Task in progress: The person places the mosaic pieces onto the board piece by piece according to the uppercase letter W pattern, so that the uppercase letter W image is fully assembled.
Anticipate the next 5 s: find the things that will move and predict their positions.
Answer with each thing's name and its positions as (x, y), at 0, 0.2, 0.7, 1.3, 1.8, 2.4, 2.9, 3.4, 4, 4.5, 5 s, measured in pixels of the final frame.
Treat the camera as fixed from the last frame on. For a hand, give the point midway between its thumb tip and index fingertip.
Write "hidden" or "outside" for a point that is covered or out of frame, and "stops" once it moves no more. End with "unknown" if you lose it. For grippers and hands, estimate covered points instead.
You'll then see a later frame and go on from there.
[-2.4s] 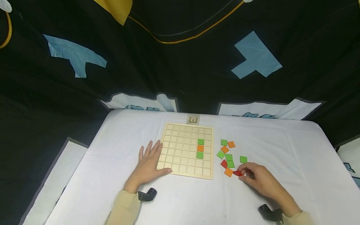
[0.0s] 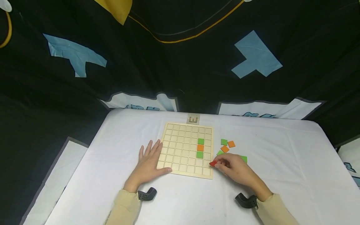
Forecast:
red quarter-circle tile: (213, 164) (209, 163) (201, 164) (199, 163) stops
right hand: (210, 164) (205, 163) (197, 164) (195, 163) (196, 161) (196, 160) (196, 160) (195, 161) (204, 160) (225, 157) (234, 155)

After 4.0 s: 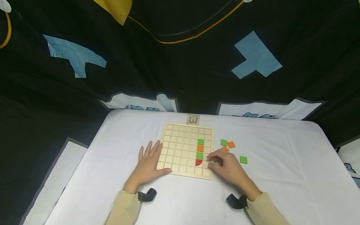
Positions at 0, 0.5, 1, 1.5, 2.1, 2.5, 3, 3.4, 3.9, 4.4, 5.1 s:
green square tile: (244, 160) (244, 160) (244, 160) (244, 160) (243, 160) (244, 160) (243, 160) (241, 158) (236, 156) (226, 157) (208, 160)
right hand: (204, 161) (225, 157) (234, 156) (236, 158) (239, 160) (239, 160) (239, 160) (237, 159) (231, 158) (221, 157) (204, 162)

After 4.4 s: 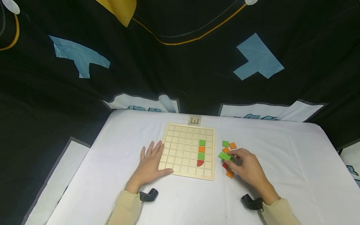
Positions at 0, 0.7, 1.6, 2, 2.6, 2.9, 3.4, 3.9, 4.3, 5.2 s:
green square tile: (227, 157) (210, 161) (196, 165) stops
right hand: (222, 158) (205, 162) (191, 165) (189, 164) (189, 163) (189, 163) (189, 163) (192, 161) (205, 158) (224, 162)

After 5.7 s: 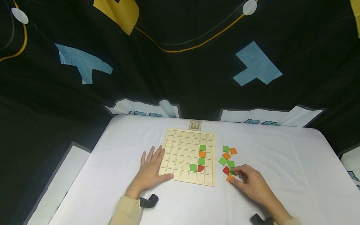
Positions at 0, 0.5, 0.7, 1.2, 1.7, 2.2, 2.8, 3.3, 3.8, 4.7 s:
orange square tile: (230, 179) (231, 180) (231, 180) (231, 180) (232, 179) (231, 178) (217, 174) (206, 171) (195, 170) (186, 167)
right hand: (226, 175) (227, 180) (227, 181) (227, 181) (229, 179) (227, 178) (214, 174) (203, 171) (193, 170) (184, 167)

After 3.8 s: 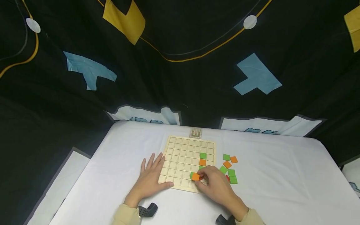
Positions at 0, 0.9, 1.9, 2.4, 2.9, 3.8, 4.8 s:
orange square tile: (196, 177) (187, 174) stops
right hand: (193, 178) (184, 174) (184, 173) (183, 173) (189, 172) (218, 176) (230, 179)

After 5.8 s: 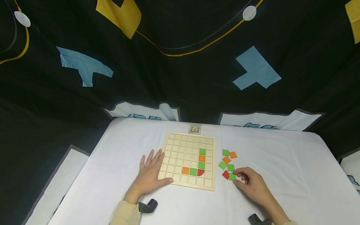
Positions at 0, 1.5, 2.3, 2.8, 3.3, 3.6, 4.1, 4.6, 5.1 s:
green square tile: (232, 177) (232, 177) (225, 174) (216, 169) (206, 165) (200, 164) (193, 163) (190, 164) (187, 163)
right hand: (228, 177) (228, 177) (221, 175) (212, 170) (202, 167) (196, 165) (189, 164) (186, 164) (184, 163)

